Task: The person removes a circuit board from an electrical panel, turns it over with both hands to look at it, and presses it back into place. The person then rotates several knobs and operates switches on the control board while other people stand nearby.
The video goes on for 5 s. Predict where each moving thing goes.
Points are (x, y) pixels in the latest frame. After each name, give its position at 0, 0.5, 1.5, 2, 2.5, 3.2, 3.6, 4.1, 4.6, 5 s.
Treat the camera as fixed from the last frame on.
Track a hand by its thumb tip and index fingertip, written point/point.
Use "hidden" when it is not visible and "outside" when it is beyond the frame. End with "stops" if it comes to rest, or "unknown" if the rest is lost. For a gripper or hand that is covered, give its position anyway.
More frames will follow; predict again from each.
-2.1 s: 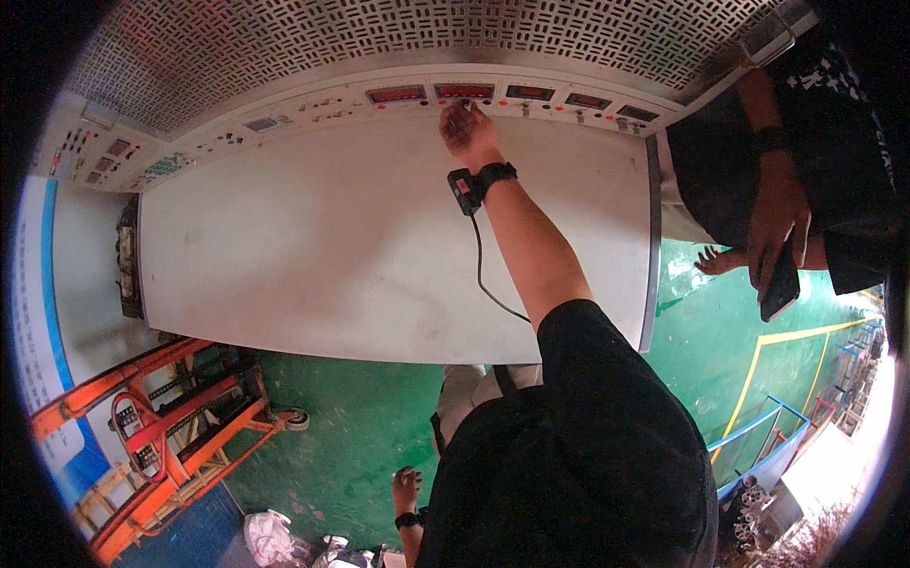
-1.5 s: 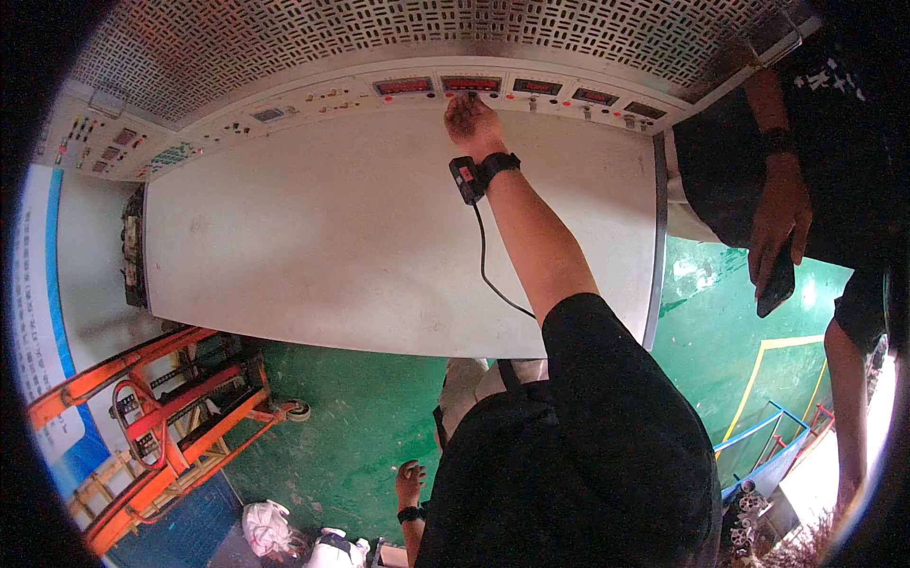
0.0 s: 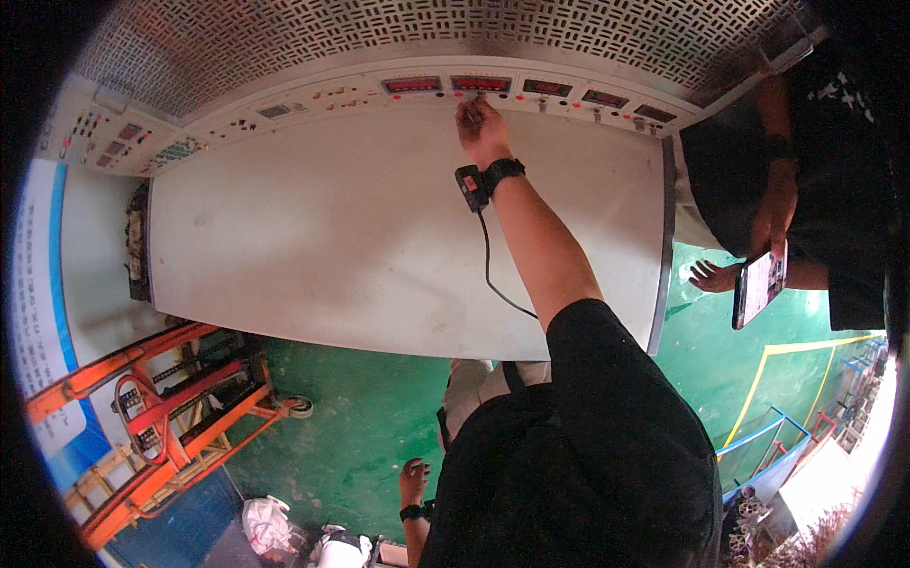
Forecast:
small black fuse holder cap: (479, 97) (502, 139) (560, 277) (540, 280) (577, 433) (637, 537) (622, 541) (596, 505) (602, 472) (581, 438)
small glass cartridge fuse: hidden hidden (448, 148) (477, 220) (557, 454) (630, 549) (612, 543) (605, 510) (596, 475) (579, 438)
left hand: (421, 465)/(420, 458) (411, 463)/(411, 457) (451, 152)/(446, 140) (465, 184)/(464, 176) (541, 448)/(541, 444) (622, 549)/(625, 549) (600, 539)/(606, 546) (589, 511)/(595, 514) (589, 477)/(598, 476) (573, 443)/(585, 439)
right hand: (481, 101)/(477, 99) (478, 114)/(472, 117) (570, 271)/(564, 277) (550, 279)/(544, 280) (568, 445)/(586, 428) (623, 538)/(650, 534) (618, 536)/(641, 542) (589, 511)/(607, 503) (602, 480)/(610, 468) (581, 450)/(586, 438)

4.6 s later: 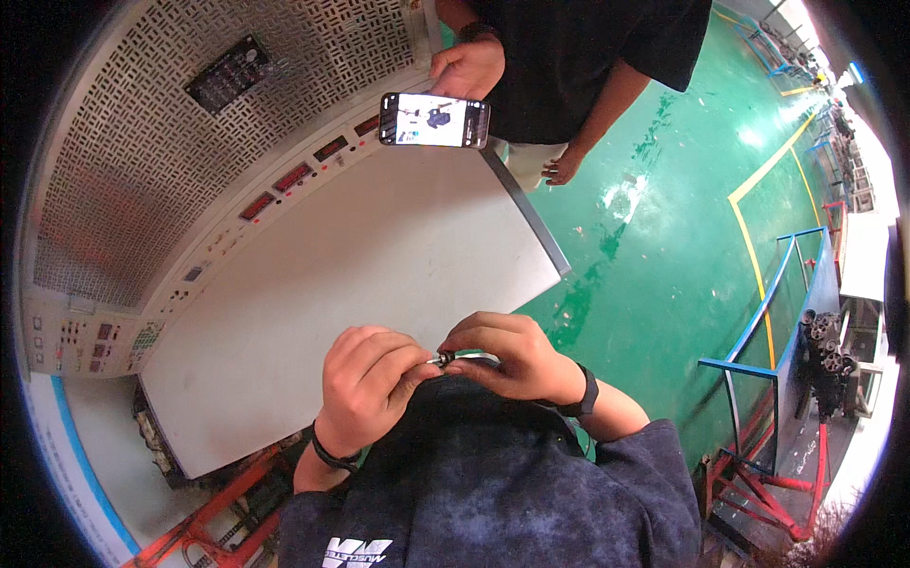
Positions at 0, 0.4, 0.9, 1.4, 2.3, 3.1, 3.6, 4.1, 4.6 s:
small black fuse holder cap: (446, 358) (421, 344) (466, 327) (524, 320) (477, 317) (298, 262) (303, 228) (306, 204) (310, 186)
small glass cartridge fuse: (435, 361) (410, 342) (457, 331) (520, 322) (472, 320) (294, 253) hidden hidden hidden
left hand: (433, 368)/(420, 355) (408, 348)/(398, 335) (452, 339)/(445, 331) (516, 329)/(513, 323) (470, 325)/(465, 316) (259, 435)/(254, 429) (332, 510)/(334, 508) (355, 505)/(356, 503) (356, 500)/(356, 498)
right hand: (455, 366)/(454, 351) (428, 354)/(428, 342) (479, 334)/(477, 318) (533, 316)/(532, 312) (487, 315)/(480, 315) (304, 259)/(299, 260) (319, 202)/(318, 203) (315, 191)/(315, 191) (309, 188)/(314, 186)

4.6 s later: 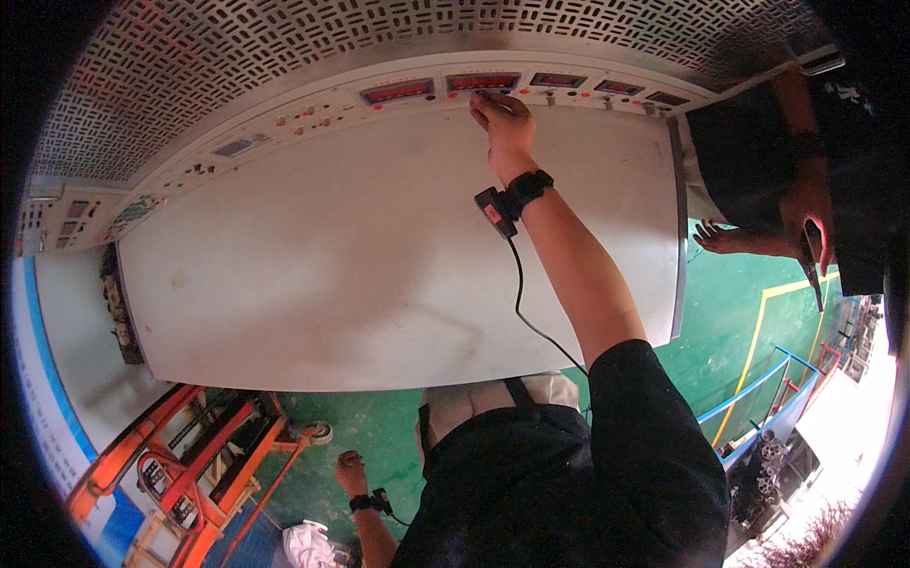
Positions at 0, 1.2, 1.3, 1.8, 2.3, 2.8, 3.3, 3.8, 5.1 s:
left hand: (354, 456)/(355, 454) (370, 451)/(370, 448) (371, 451)/(372, 447) (373, 450)/(373, 446) (373, 452)/(374, 449) (368, 456)/(367, 451) (369, 452)/(369, 448) (379, 455)/(378, 450) (382, 451)/(381, 447)
right hand: (478, 98)/(483, 97) (477, 94)/(477, 103) (475, 95)/(477, 104) (473, 91)/(472, 104) (466, 95)/(463, 98) (454, 97)/(449, 101) (462, 89)/(454, 100) (458, 96)/(448, 98) (463, 98)/(451, 99)

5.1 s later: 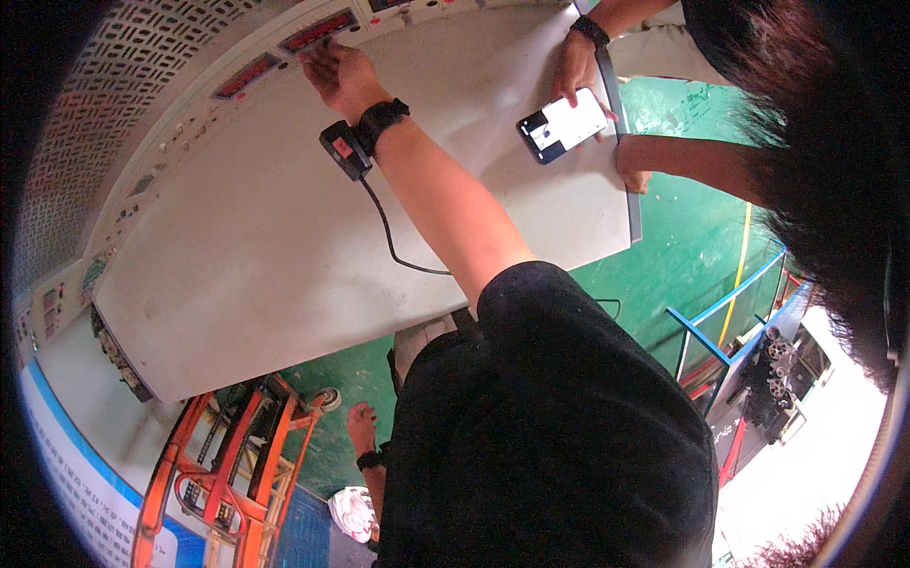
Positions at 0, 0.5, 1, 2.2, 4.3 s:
left hand: (366, 409)/(365, 405) (367, 410)/(366, 405) (365, 408)/(364, 402) (373, 410)/(373, 406) (347, 346)/(344, 355)
right hand: (326, 50)/(315, 55) (327, 47)/(317, 49) (329, 47)/(320, 45) (328, 44)/(324, 55) (346, 29)/(335, 38)

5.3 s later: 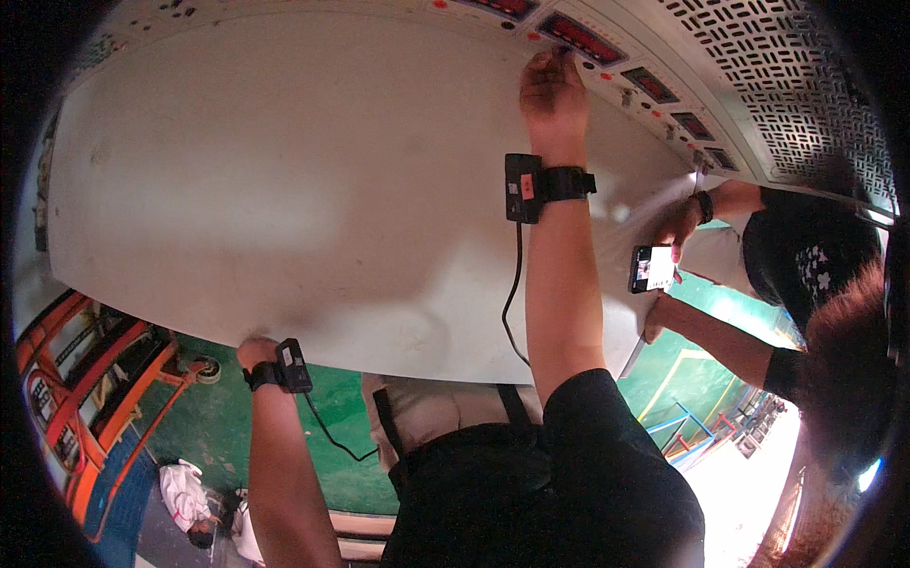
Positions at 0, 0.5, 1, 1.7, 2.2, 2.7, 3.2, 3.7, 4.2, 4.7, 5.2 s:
left hand: (270, 339)/(263, 345) (277, 339)/(269, 343) (277, 318)/(262, 313) (305, 230)/(295, 224) (290, 273)/(280, 257) (284, 328)/(274, 332) (286, 332)/(283, 339) stops
right hand: (576, 57)/(565, 53) (577, 57)/(571, 54) (533, 79)/(535, 71) (539, 49)/(533, 40) (540, 51)/(534, 45) (566, 62)/(555, 61) (575, 59)/(574, 60) (567, 74)/(551, 76) (582, 59)/(582, 62) (580, 60)/(570, 57) (583, 61)/(575, 58)

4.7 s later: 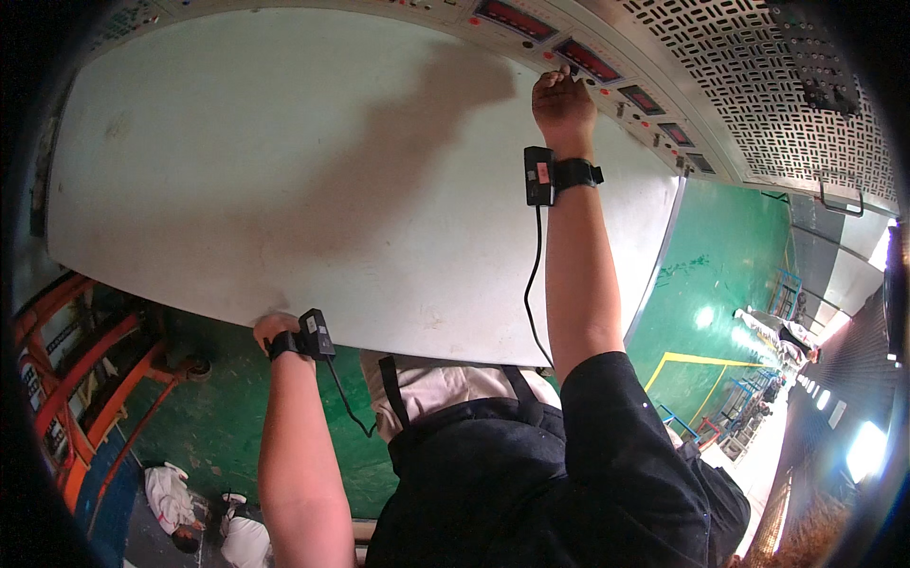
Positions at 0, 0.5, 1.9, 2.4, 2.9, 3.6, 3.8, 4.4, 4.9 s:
left hand: (290, 326)/(287, 331) (289, 324)/(284, 328) (282, 324)/(272, 327) (280, 323)/(269, 326) (282, 321)/(269, 323) (291, 321)/(277, 325) (293, 326)/(279, 331) (291, 338)/(284, 340) (275, 317)/(288, 322)

